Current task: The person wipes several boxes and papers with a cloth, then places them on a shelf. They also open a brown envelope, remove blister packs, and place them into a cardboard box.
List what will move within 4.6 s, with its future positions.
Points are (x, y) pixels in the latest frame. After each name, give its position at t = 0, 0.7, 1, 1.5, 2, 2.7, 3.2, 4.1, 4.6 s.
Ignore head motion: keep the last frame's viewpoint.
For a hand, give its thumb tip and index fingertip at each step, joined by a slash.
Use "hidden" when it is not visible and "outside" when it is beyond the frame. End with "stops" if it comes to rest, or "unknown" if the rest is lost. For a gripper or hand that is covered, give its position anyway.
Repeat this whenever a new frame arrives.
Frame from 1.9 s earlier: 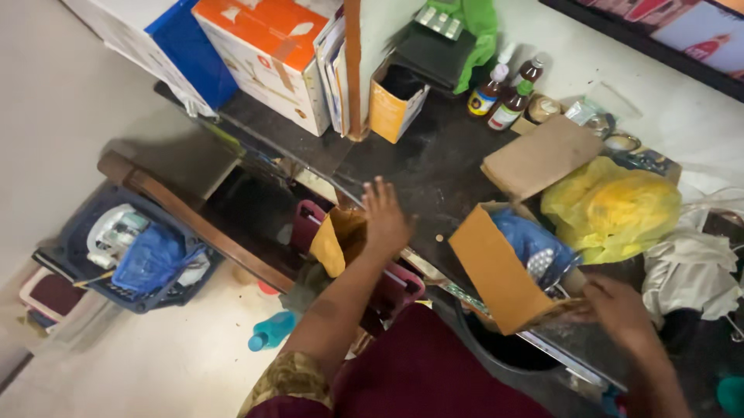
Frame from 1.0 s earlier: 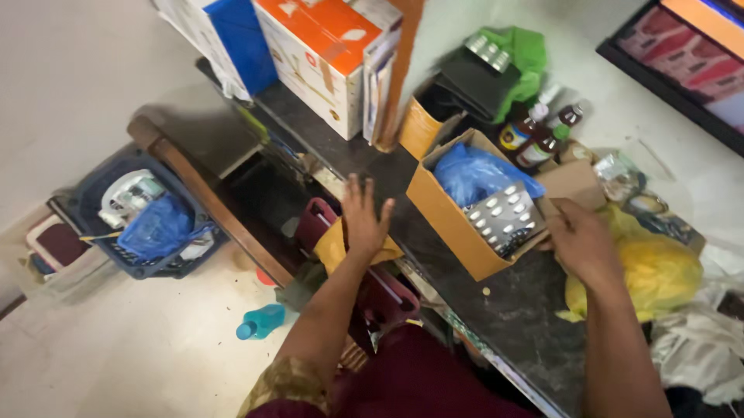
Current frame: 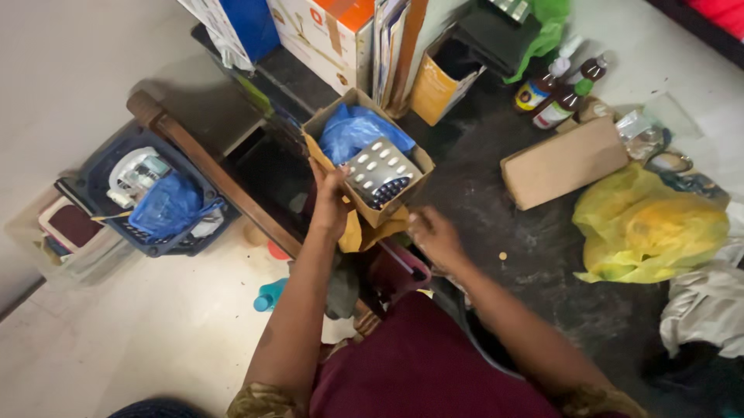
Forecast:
open cardboard box of medicines: (369, 158) (440, 193) (471, 193) (454, 192) (508, 213) stops
white wiping cloth: (704, 311) (704, 311) (704, 311) outside (705, 148) (536, 142) (520, 120) (285, 196) (208, 293)
flat black case: (498, 33) (498, 33) (498, 33) (498, 33) (498, 33) (507, 19) (429, 113) (240, 227) (240, 219)
silver pill blister pack: (511, 8) (511, 8) (511, 8) (511, 8) (511, 8) (514, 7) (505, 77) (487, 141) (487, 141)
left hand: (342, 171)/(314, 154) (408, 194)/(404, 173) (436, 194)/(413, 168) (421, 195)/(406, 171) (477, 162)/(445, 139) (497, 26)/(472, 18) (405, 151)/(393, 129) (261, 197)/(241, 173) (251, 225)/(277, 199)
right hand: (410, 220)/(409, 212) (464, 248)/(469, 241) (638, 242)/(731, 257) outside (646, 200)/(690, 205) (527, 161)/(546, 130) (496, 160)/(511, 111) (317, 223)/(314, 187) (255, 319)/(245, 257)

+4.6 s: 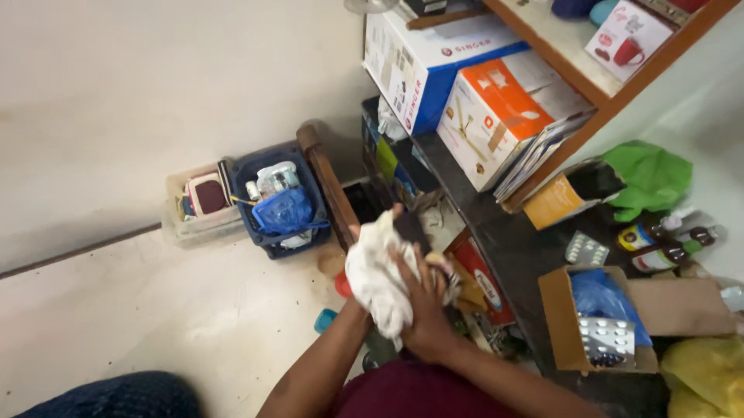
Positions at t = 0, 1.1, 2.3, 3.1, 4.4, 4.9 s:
white wiping cloth: (380, 273) (381, 259) (480, 240) (491, 215) (482, 203) (642, 239)
flat black case: (407, 230) (347, 217) (451, 169) (517, 78) (558, 84) (558, 84)
left hand: (392, 240)/(408, 229) (308, 208)/(355, 197) (451, 190)/(427, 169) (513, 94)/(487, 70) (548, 163)/(545, 138) (590, 308)/(594, 263)
right hand: (378, 315)/(388, 262) (401, 293)/(372, 276) (470, 192)/(459, 199) (454, 236)/(469, 200) (467, 220)/(474, 194) (651, 269)/(696, 255)

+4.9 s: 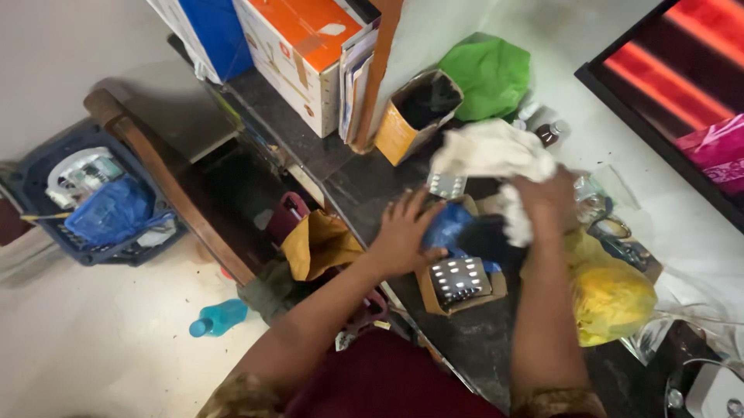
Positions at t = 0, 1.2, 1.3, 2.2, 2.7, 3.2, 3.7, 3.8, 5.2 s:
white wiping cloth: (494, 157) (483, 165) (418, 169) (273, 233) (207, 309) (296, 258) (211, 322) (210, 356) (389, 170)
flat tan case: hidden (382, 198) (364, 212) (231, 247) (254, 225) (217, 219) (211, 262) (211, 276) (269, 221)
left hand: (443, 252)/(440, 203) (348, 232)/(349, 203) (336, 246)/(330, 212) (172, 269)/(196, 232) (164, 266)/(219, 246) (109, 265)/(175, 231) (151, 252)/(197, 233) (149, 269)/(193, 243) (222, 232)/(247, 200)
right hand: (509, 184)/(546, 159) (496, 157)/(558, 85) (401, 170)/(456, 100) (270, 206)/(292, 172) (222, 302)/(207, 269) (285, 203)/(288, 172) (217, 355)/(167, 347) (208, 359)/(162, 333) (353, 202)/(357, 169)

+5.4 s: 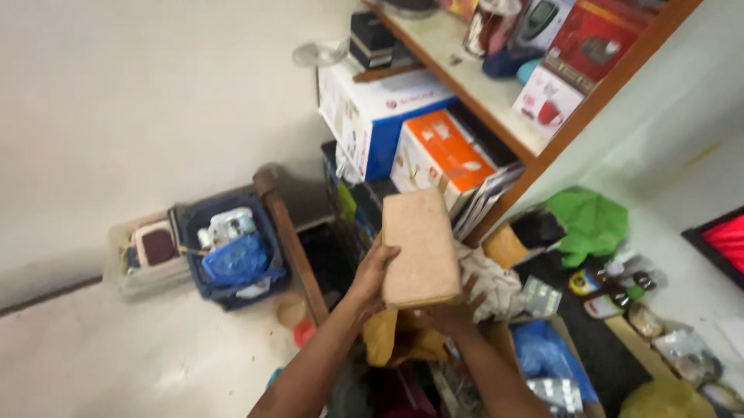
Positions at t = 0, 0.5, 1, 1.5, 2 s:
flat tan case: (420, 247) (454, 150) hidden hidden hidden
left hand: (397, 250)/(395, 223) (449, 162)/(426, 140) (487, 162)/(481, 137) (488, 154)/(478, 127) (471, 198)/(467, 170)

